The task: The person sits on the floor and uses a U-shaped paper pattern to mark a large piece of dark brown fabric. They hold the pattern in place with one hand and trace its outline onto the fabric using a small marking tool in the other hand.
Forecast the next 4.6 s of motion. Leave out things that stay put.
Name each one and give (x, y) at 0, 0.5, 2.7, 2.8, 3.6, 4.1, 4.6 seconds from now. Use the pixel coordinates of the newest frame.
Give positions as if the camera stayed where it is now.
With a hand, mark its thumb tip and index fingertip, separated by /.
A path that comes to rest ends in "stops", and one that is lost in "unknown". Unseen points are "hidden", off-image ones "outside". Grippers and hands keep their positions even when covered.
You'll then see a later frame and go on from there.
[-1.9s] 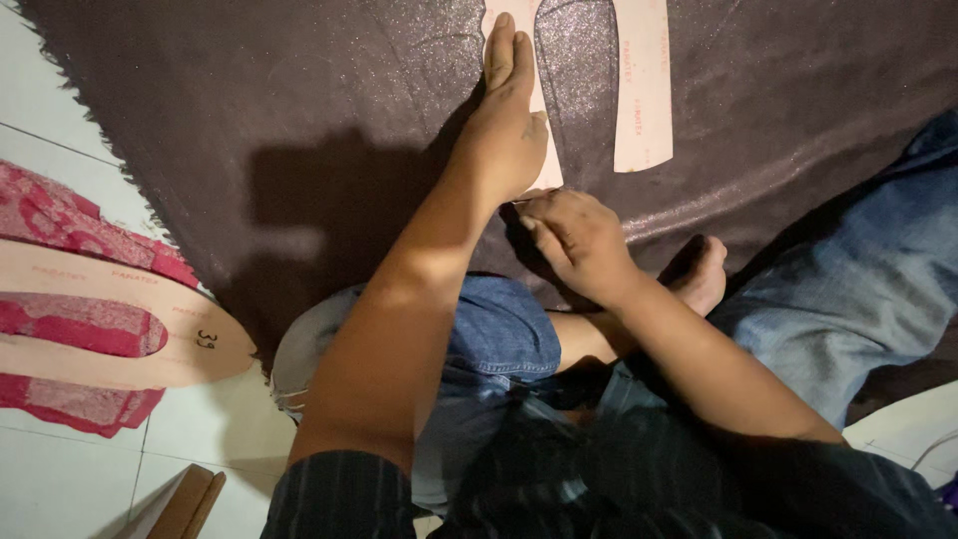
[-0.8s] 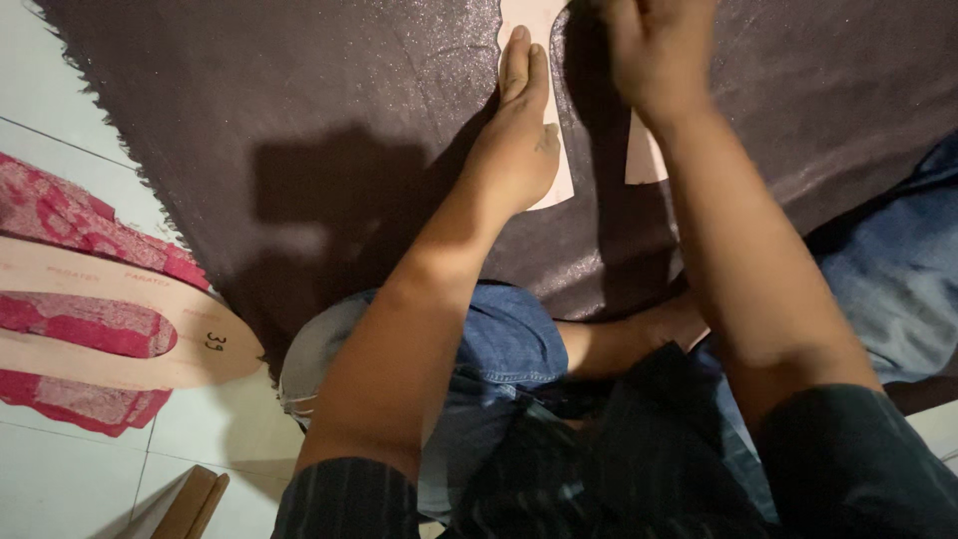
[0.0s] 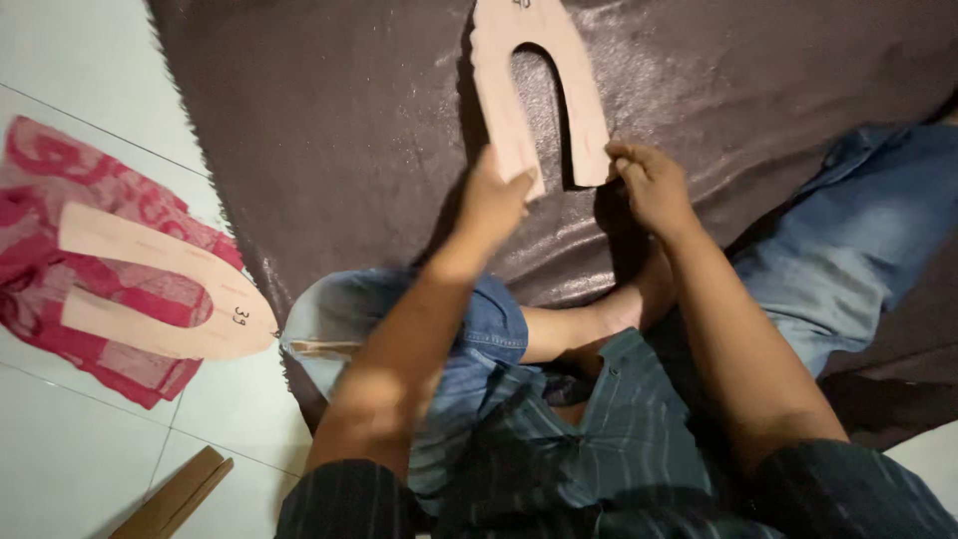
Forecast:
U-shaped paper pattern marked 40: (533, 30) (706, 262) (630, 136) (630, 136) (630, 136) (620, 141) (618, 151)
small thin marking tool: hidden (699, 169) hidden hidden (677, 158) (646, 144) (658, 105)
left hand: (529, 174)/(513, 152) (511, 264)/(557, 236) unknown
right hand: (626, 162)/(615, 149) (674, 201)/(648, 199) (840, 180)/(874, 129) (921, 131)/outside (684, 189)/(681, 161) (654, 110)/(646, 117) (648, 121)/(659, 88)

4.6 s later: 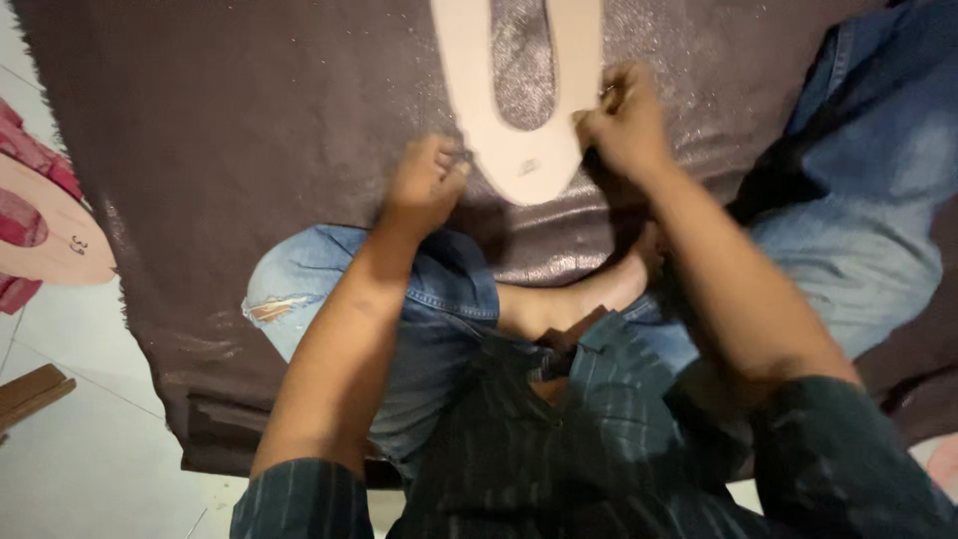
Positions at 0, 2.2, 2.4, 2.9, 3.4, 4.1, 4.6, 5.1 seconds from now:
U-shaped paper pattern marked 40: (527, 142) (575, 165) (577, 115) (558, 158) (593, 112) (585, 208) stops
small thin marking tool: (606, 96) hidden hidden hidden hidden (671, 148) (675, 137) (679, 125)
right hand: (593, 111)/(610, 77) (632, 142)/(640, 140) (627, 100)/(642, 96) (600, 113)/(611, 110) (643, 82)/(652, 75) (652, 163)/(669, 163) unknown

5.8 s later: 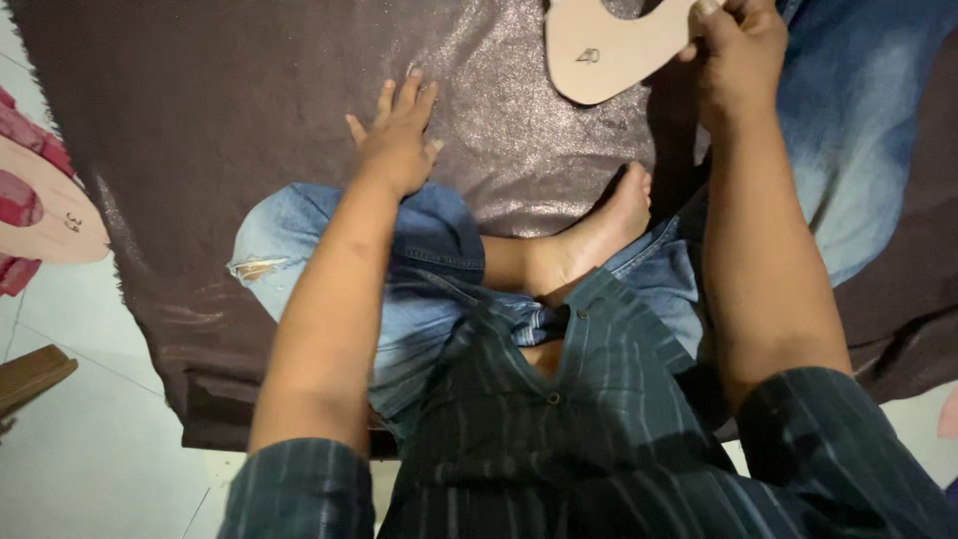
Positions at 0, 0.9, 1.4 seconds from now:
U-shaped paper pattern marked 40: (611, 40) (532, 139) (529, 137)
small thin marking tool: (644, 85) (619, 69) (613, 65)
left hand: (439, 148)/(435, 84) (475, 142)/(459, 77) (456, 129)/(454, 78)
right hand: (696, 9)/(699, 12) (596, 87)/(612, 60) (601, 83)/(607, 54)

